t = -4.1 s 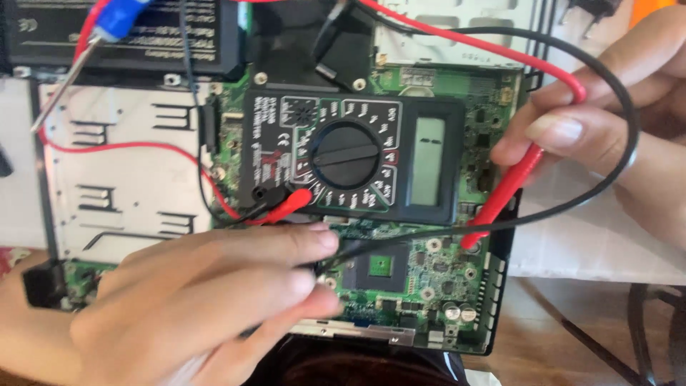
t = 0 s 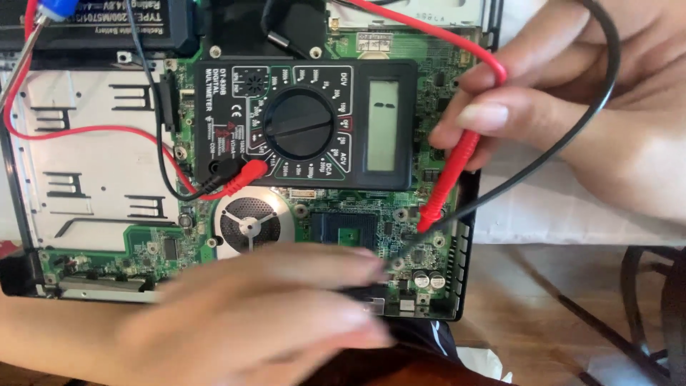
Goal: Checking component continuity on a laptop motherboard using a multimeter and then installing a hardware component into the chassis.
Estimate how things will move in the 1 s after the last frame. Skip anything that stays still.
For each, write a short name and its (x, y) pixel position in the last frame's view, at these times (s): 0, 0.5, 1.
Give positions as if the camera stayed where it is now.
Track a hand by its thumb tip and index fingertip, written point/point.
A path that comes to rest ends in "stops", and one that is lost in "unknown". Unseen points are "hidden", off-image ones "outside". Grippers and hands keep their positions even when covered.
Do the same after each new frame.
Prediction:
black multimeter probe: (359, 289) outside outside
left hand: (307, 292)/(318, 268) outside (57, 293)/outside

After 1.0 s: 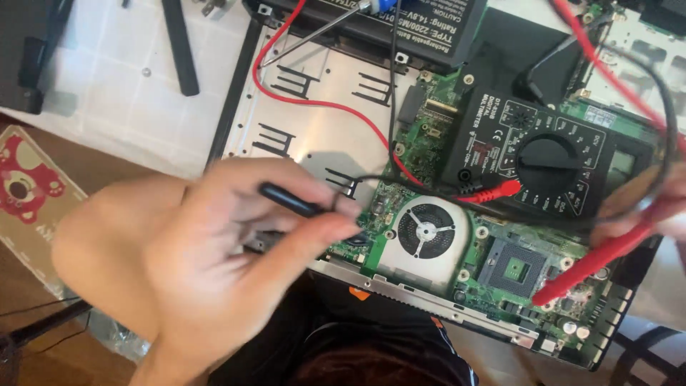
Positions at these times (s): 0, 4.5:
black multimeter probe: (300, 204) (364, 119)
left hand: (345, 225)/(310, 188) (380, 118)/(374, 93)

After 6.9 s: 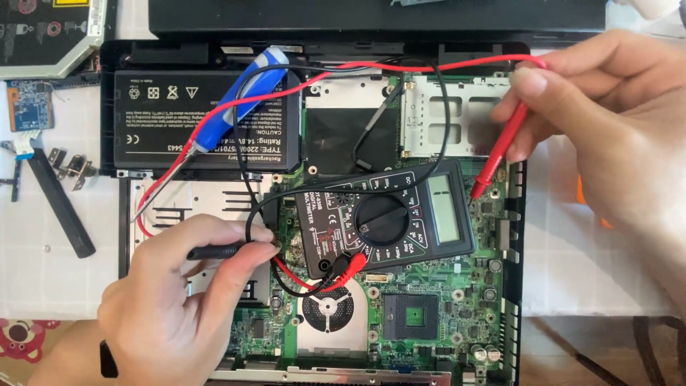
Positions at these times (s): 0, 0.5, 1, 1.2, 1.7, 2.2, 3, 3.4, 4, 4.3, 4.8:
red multimeter probe: (501, 147) (499, 147) (512, 155) (500, 161) (500, 161) (503, 151) (530, 131) (500, 151) (488, 162) (488, 165) (483, 167)
black multimeter probe: (225, 251) (215, 256) (203, 271) (202, 268) (219, 334) (184, 327) (235, 348) (269, 356) (313, 327) stops
left hand: (255, 244)/(221, 225) (248, 254)/(233, 239) (233, 259)/(215, 244) (229, 257)/(202, 239) (261, 333)/(221, 310) (231, 314)/(177, 315) (277, 333)/(258, 320) (310, 349)/(278, 338) (351, 324)/(309, 318) (362, 323)/(333, 311) (345, 331)/(323, 319)
right hand: (524, 72)/(533, 85) (520, 74)/(528, 85) (516, 87)/(525, 97) (503, 101)/(511, 108) (508, 93)/(495, 119) (508, 83)/(494, 105) (538, 85)/(510, 103) (508, 87)/(499, 114) (498, 101)/(486, 125) (496, 99)/(485, 128) (494, 99)/(496, 102)

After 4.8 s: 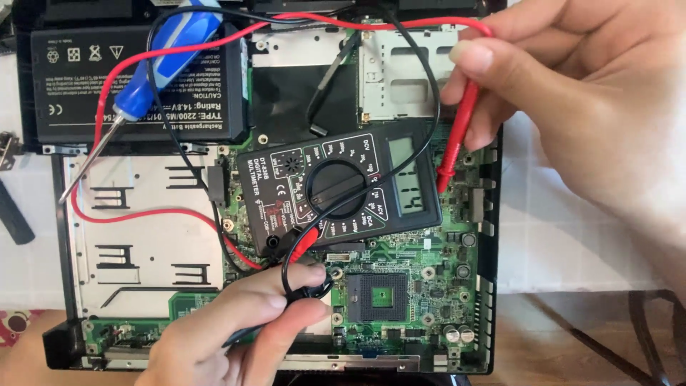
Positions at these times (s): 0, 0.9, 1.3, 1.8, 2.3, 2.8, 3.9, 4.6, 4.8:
red multimeter probe: (459, 129) (465, 122) (467, 121) (468, 125) (468, 126) (470, 126) (468, 127) (481, 116) (481, 117)
left hand: (308, 317)/(279, 305) (307, 316)/(280, 305) (303, 313)/(281, 309) (289, 325)/(283, 305) (282, 330)/(280, 308) (298, 324)/(281, 309) (300, 316)/(283, 307) (301, 319)/(283, 309) (297, 323)/(282, 310)
right hand: (468, 44)/(471, 48) (469, 41)/(471, 47) (471, 40)/(476, 46) (464, 52)/(478, 63) (466, 51)/(477, 66) (468, 52)/(477, 63) (466, 55)/(477, 69) (479, 40)/(492, 43) (480, 38)/(495, 41)

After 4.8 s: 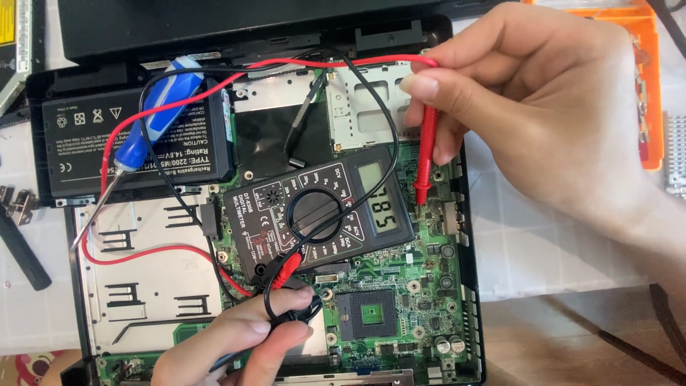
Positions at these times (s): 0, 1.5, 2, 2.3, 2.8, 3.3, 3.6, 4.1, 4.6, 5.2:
red multimeter probe: (427, 143) (427, 142) (426, 142) (427, 142) (458, 119) (427, 145) (429, 139) (429, 142) (428, 147) (425, 200)
left hand: (288, 346)/(271, 334) (294, 330)/(269, 336) (294, 331)/(271, 336) (295, 330)/(270, 338) (296, 329)/(270, 338) (293, 335)/(271, 331) (293, 337)/(271, 333) (294, 337)/(271, 333) (296, 337)/(273, 331) (291, 333)/(267, 336)
right hand: (414, 77)/(427, 78) (415, 77)/(429, 80) (413, 79)/(424, 78) (416, 75)/(426, 77) (449, 31)/(455, 43) (411, 80)/(421, 88) (415, 74)/(431, 77) (415, 76)/(428, 83) (414, 78)/(424, 84) (392, 151)/(406, 165)

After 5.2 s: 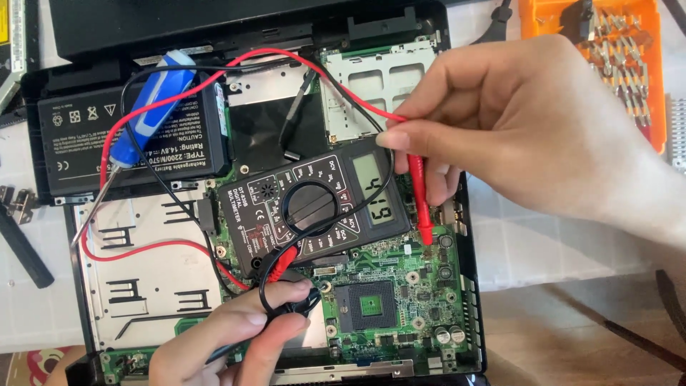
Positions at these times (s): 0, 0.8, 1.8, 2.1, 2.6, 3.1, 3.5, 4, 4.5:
red multimeter probe: (419, 188) (422, 184) (422, 177) (425, 176) (426, 176) (422, 178) (424, 163) stops
right hand: (384, 139)/(399, 153) (387, 132)/(403, 147) (393, 125)/(413, 142) (393, 122)/(411, 138) (393, 121)/(412, 139) (393, 121)/(412, 136) (402, 103)/(416, 115) (396, 111)/(413, 125) (399, 104)/(416, 118)

